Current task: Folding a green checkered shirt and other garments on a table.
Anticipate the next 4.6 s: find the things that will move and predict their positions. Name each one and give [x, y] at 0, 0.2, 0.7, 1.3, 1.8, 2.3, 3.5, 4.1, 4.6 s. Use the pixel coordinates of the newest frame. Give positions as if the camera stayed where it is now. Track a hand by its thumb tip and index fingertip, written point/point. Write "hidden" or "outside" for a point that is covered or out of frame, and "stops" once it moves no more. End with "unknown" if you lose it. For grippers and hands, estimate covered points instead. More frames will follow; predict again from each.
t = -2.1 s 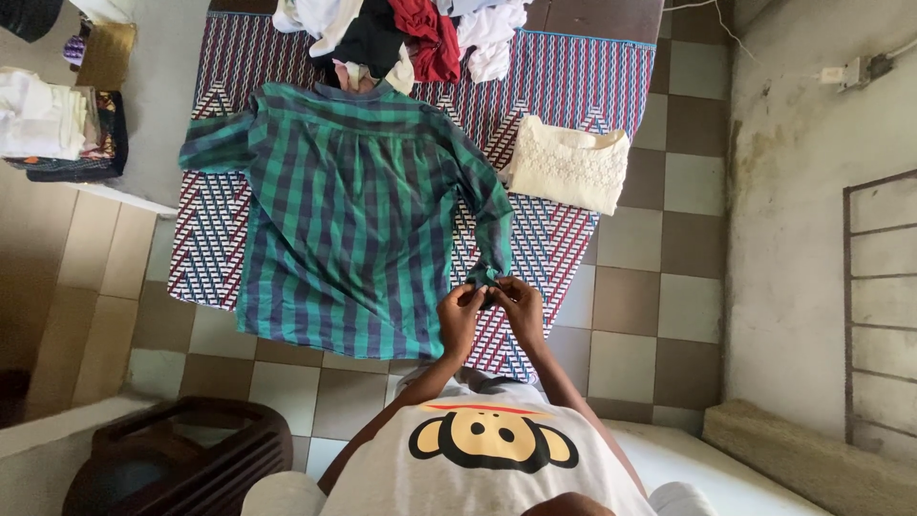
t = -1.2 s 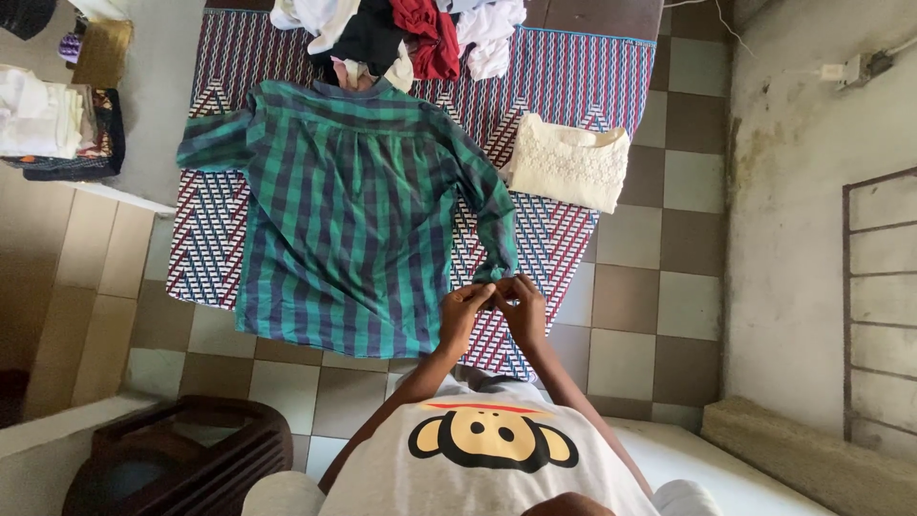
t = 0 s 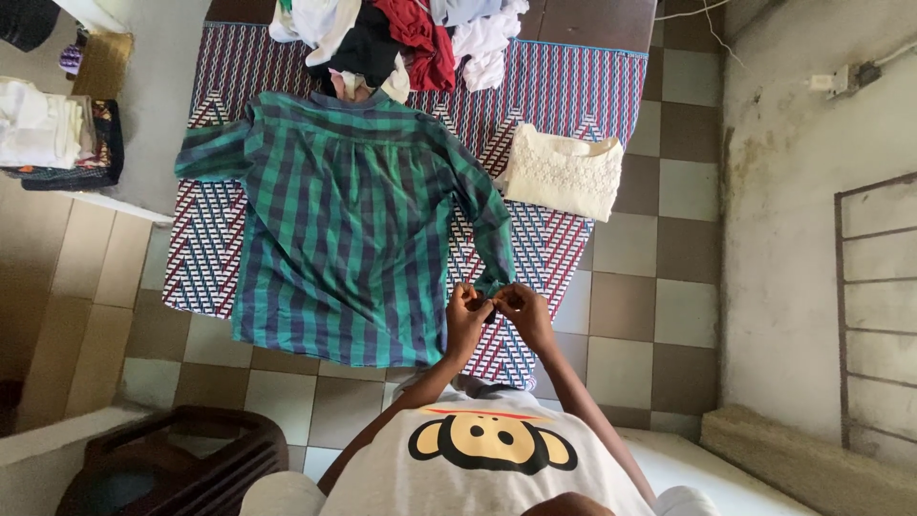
left hand: [492, 301]/[475, 297] [496, 303]/[478, 297] [497, 304]/[479, 297] [524, 313]/[518, 296] [445, 139]/[455, 120] [453, 118]/[449, 116] [424, 142]/[431, 147] [447, 205]/[472, 194] [433, 186]/[437, 181]
right hand: [497, 300]/[499, 297] [497, 304]/[501, 300] [502, 297]/[500, 298] [532, 292]/[533, 282] [635, 253]/[646, 234] [464, 366]/[456, 354] [429, 350]/[447, 340] [440, 345]/[472, 333] [408, 345]/[407, 323]

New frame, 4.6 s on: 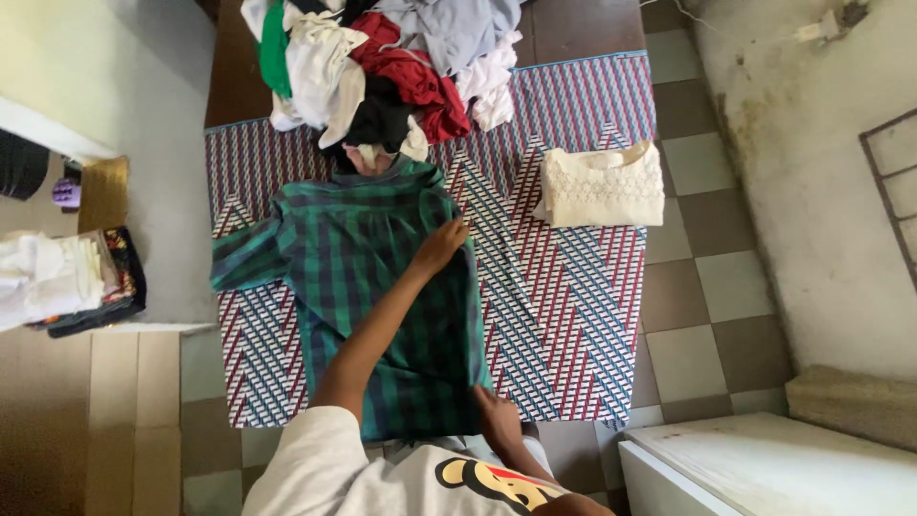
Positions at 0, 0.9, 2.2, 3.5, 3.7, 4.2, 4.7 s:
green checkered shirt: [384, 298] [379, 304] [387, 299] [362, 304] [354, 309] [337, 306] [354, 296]
left hand: [462, 236]/[464, 231] [445, 228]/[436, 220] [334, 418]/[344, 415] [177, 272]/[190, 266] [134, 268]/[144, 257] [218, 266]/[208, 243] [332, 397]/[330, 391]
right hand: [483, 404]/[476, 382] [443, 425]/[441, 403] [484, 386]/[495, 383] [313, 372]/[318, 338] [308, 373]/[313, 340] [318, 364]/[327, 333] [372, 357]/[371, 350]

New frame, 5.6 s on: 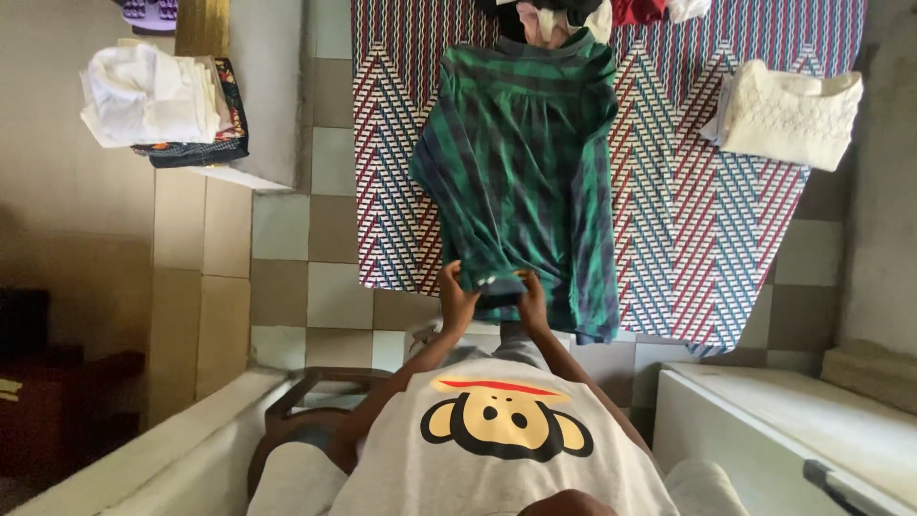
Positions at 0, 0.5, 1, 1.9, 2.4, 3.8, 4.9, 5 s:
green checkered shirt: [527, 179] [522, 173] [518, 166] stops
left hand: [485, 284]/[470, 266] [466, 287]/[460, 265] [455, 276]/[452, 274] [448, 271]/[449, 267] [445, 268]/[451, 264] [453, 272]/[458, 268] stops
right hand: [513, 293]/[510, 272] [470, 288]/[476, 266] [469, 275]/[477, 263] [456, 271]/[461, 262] [459, 268]/[468, 261] [464, 275]/[462, 266] stops

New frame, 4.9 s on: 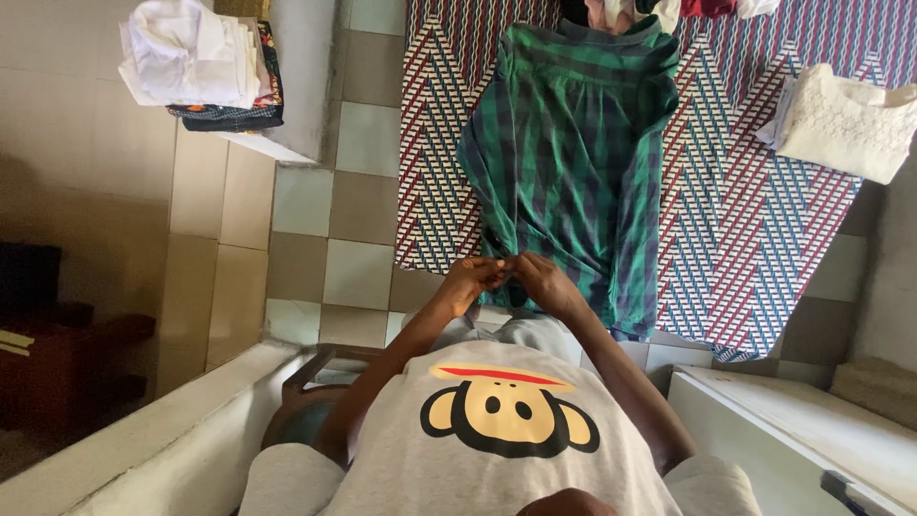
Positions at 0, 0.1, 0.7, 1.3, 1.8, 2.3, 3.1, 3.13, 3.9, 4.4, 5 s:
left hand: [498, 263]/[503, 266] [501, 264]/[504, 265] [496, 259]/[500, 261] [494, 255]/[490, 242] [490, 262]/[488, 258] [498, 256]/[498, 256] [497, 252]/[497, 250] [497, 252]/[497, 249] [489, 246]/[494, 248] [493, 248]/[497, 248] [499, 253]/[502, 252]
right hand: [511, 274]/[509, 264] [513, 273]/[510, 264] [513, 275]/[510, 266] [501, 279]/[507, 267] [508, 256]/[510, 250] [506, 254]/[511, 250] [508, 250]/[512, 248] [508, 250]/[512, 248] [509, 249]/[510, 244] [507, 250]/[507, 246] [507, 258]/[501, 246]

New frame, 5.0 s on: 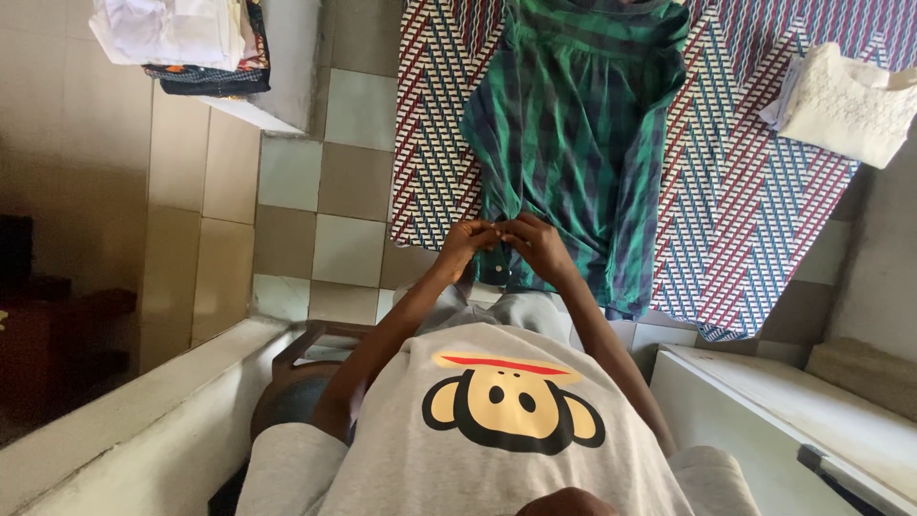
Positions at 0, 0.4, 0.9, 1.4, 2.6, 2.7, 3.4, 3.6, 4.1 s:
green checkered shirt: [579, 145] [582, 148] [580, 146] [580, 146] [588, 176] [590, 172] [575, 181] stops
left hand: [497, 232]/[501, 232] [497, 233]/[500, 235] [496, 232]/[501, 227] [498, 235]/[503, 233] [531, 167]/[521, 153] [535, 151]/[526, 135] [519, 146]/[517, 119] [490, 174]/[490, 148] [500, 206]/[481, 226]
right hand: [506, 237]/[500, 225] [504, 239]/[502, 227] [505, 233]/[507, 225] [508, 238]/[507, 230] [614, 237]/[630, 217] [623, 243]/[633, 226] [556, 305]/[546, 288] [527, 320]/[525, 288] [484, 288]/[502, 266]

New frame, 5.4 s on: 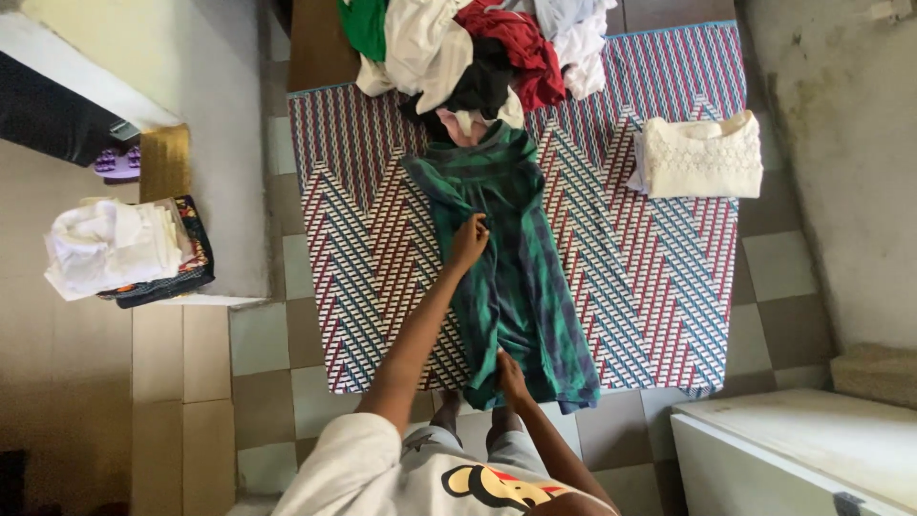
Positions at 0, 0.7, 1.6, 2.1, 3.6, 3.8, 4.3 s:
green checkered shirt: [504, 265] [493, 264] [510, 257] [511, 244] [507, 228] stops
left hand: [492, 231]/[485, 215] [497, 354]/[489, 344] [487, 357]/[516, 346] [499, 326]/[506, 317] [464, 239]/[457, 241] [462, 227]/[455, 229] [456, 170]/[420, 160]
right hand: [500, 353]/[489, 359] [502, 366]/[499, 361] [599, 364]/[573, 342] [575, 302]/[563, 295] [558, 227]/[563, 220] [553, 217]/[558, 208] [468, 209]/[474, 185]

